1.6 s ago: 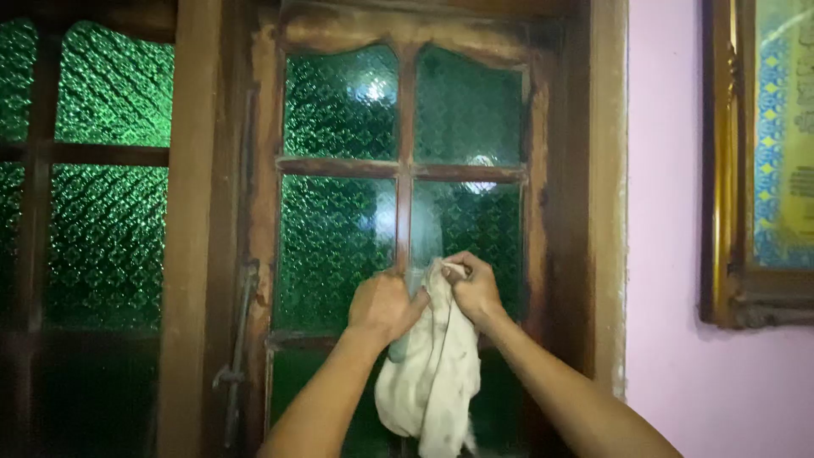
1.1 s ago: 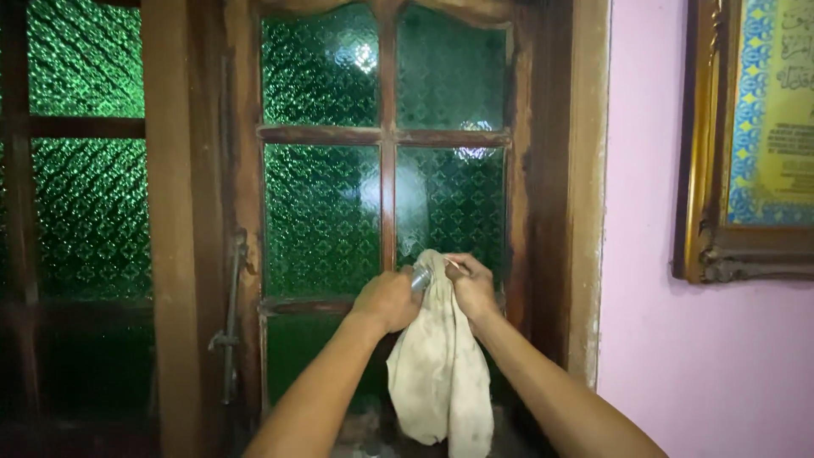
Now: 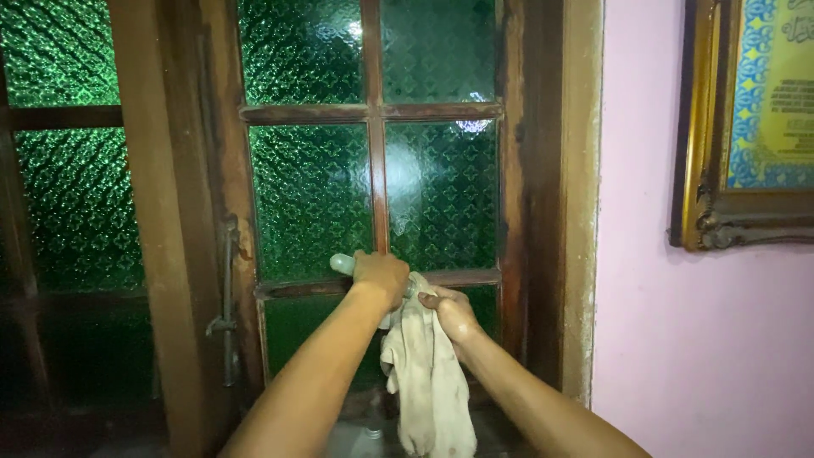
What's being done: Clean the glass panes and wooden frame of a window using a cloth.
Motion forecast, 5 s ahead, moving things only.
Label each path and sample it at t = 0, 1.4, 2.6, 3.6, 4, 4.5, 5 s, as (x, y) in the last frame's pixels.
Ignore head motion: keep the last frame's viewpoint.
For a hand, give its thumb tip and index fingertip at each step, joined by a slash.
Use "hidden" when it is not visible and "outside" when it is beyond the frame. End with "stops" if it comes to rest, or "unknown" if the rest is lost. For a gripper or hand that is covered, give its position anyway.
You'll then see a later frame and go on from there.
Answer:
off-white cleaning cloth: (426, 375) (426, 378) (433, 395) (441, 389) (445, 397) outside (459, 457)
small clear bottle: (359, 268) (346, 262) (334, 408) (299, 422) (278, 431) stops
left hand: (391, 291)/(393, 282) (390, 287)/(389, 284) (366, 382)/(344, 378) (355, 425)/(357, 413) (408, 395)/(405, 381) (367, 437)/(366, 435) (356, 449)/(361, 440)
right hand: (422, 297)/(411, 293) (422, 317)/(405, 306) (426, 334)/(411, 324) (439, 329)/(424, 318) (443, 339)/(433, 328) (419, 401)/(412, 377) outside

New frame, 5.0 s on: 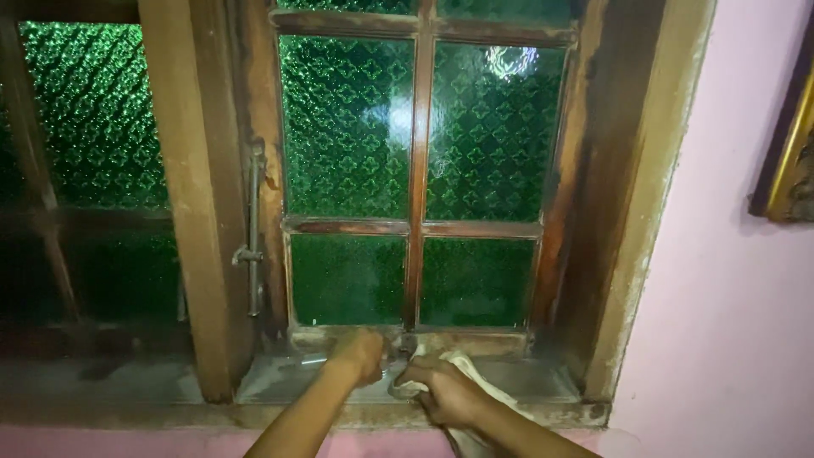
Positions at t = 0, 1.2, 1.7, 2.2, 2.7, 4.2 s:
off-white cleaning cloth: (473, 388) (410, 422) (441, 428) (438, 425) (514, 424) (446, 440)
left hand: (371, 369)/(376, 361) (372, 367)/(380, 353) (349, 366)/(354, 357) (348, 361)/(351, 353) (362, 361)/(369, 352) (402, 373)/(399, 364)
right hand: (422, 400)/(400, 381) (397, 407)/(375, 388) (431, 385)/(402, 376) (413, 371)/(391, 364) (507, 373)/(490, 355) (442, 428)/(410, 406)

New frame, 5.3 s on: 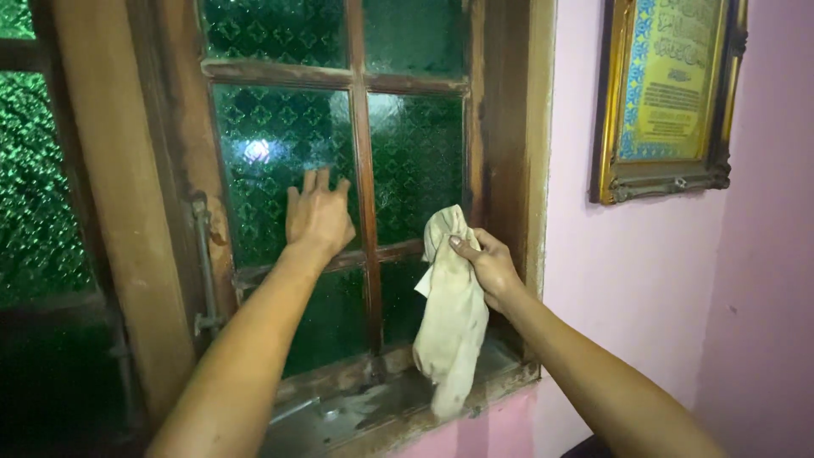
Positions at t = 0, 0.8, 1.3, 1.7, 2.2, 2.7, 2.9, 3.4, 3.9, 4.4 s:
off-white cleaning cloth: (450, 312) (457, 284) (473, 283) (471, 269) (457, 230) (409, 178) (379, 146) (398, 107) (401, 145) (408, 150)
left hand: (344, 223)/(342, 184) (370, 186)/(361, 142) (367, 141)/(359, 89) (373, 161)/(362, 109) (380, 178)/(367, 131) (331, 130)/(318, 76) (317, 112)/(304, 55) (300, 101)/(287, 47) (291, 94)/(291, 48) (291, 95)/(294, 50)
right hand: (455, 237)/(449, 235) (468, 219)/(461, 221) (489, 214)/(473, 221) (497, 198)/(483, 207) (497, 158)/(495, 169) (427, 104)/(431, 113) (398, 80)/(406, 81) (360, 69)/(365, 41) (370, 137)/(360, 116) (369, 145)/(360, 130)

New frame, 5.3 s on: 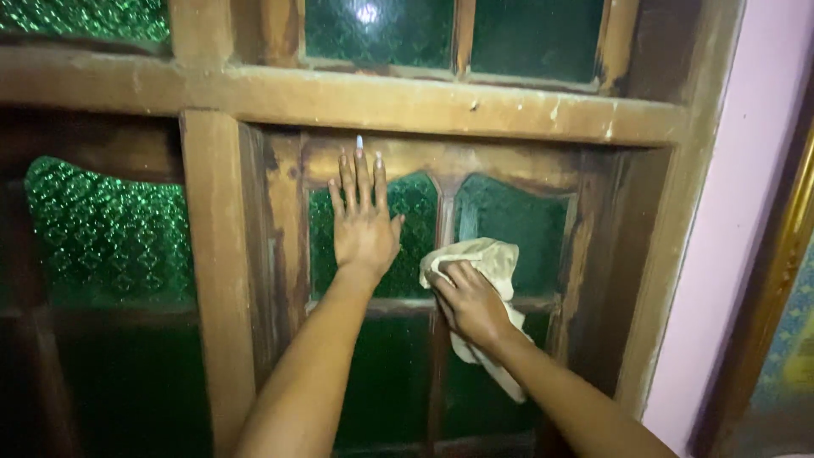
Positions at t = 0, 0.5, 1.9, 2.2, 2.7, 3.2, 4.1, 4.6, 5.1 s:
off-white cleaning cloth: (486, 293) (475, 285) (472, 289) (483, 316) (473, 279) (471, 263) (508, 249) (512, 246) (519, 245)
left hand: (403, 218)/(375, 156) (410, 228)/(376, 159) (411, 229)/(378, 157) (414, 234)/(381, 163) (424, 218)/(371, 160) (423, 216)/(369, 157) (441, 196)/(376, 163) (444, 169)/(380, 164) (443, 168)/(381, 164)
right hand: (439, 297)/(430, 274) (444, 223)/(440, 204) (456, 224)/(450, 206) (459, 287)/(457, 270) (461, 210)/(460, 194) (445, 205)/(445, 185) (519, 175)/(526, 161) (509, 168)/(514, 154) (536, 161)/(543, 160)

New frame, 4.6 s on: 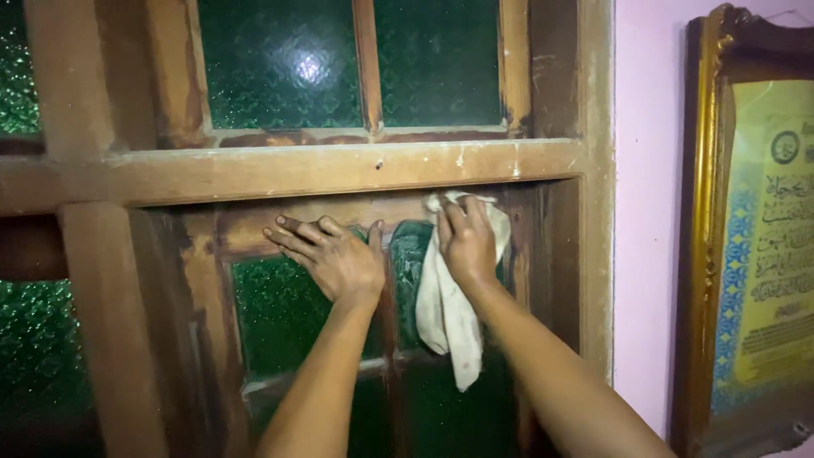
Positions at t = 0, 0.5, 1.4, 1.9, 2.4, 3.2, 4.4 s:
off-white cleaning cloth: (455, 290) (463, 286) (473, 284) (434, 265) (494, 277) (397, 258) (433, 261)
left hand: (378, 223)/(314, 226) (378, 223)/(315, 226) (374, 226)/(311, 227) (367, 226)/(311, 224) (374, 227)/(312, 225) (308, 268)/(269, 230) (248, 293)/(223, 239)
right hand: (440, 215)/(442, 201) (466, 204)/(472, 203) (505, 202)/(515, 196) (385, 236)/(373, 210) (504, 214)/(508, 189) (334, 238)/(326, 216) (389, 246)/(371, 208)

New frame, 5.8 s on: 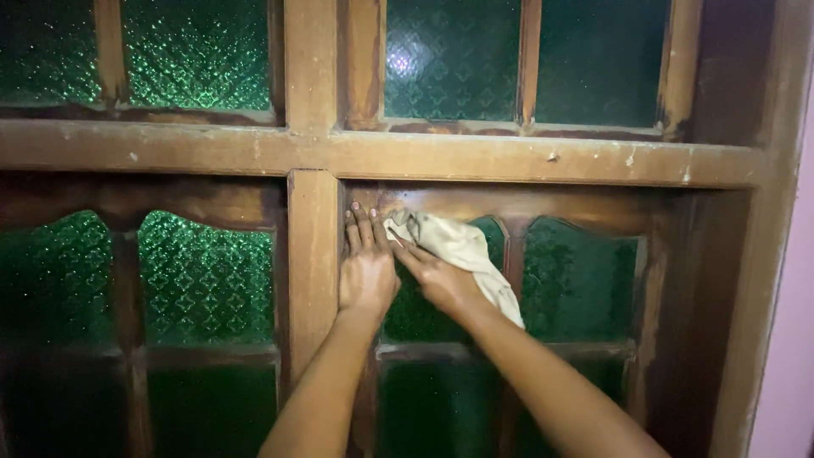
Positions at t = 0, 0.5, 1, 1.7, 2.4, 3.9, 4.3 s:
off-white cleaning cloth: (464, 254) (562, 263) (485, 244) (490, 240) (425, 211) (552, 262) (550, 265)
right hand: (427, 278)/(396, 241) (522, 235)/(518, 201) (455, 262)/(428, 217) (446, 233)/(436, 194) (381, 229)/(356, 204) (534, 240)/(508, 205) (520, 236)/(509, 205)

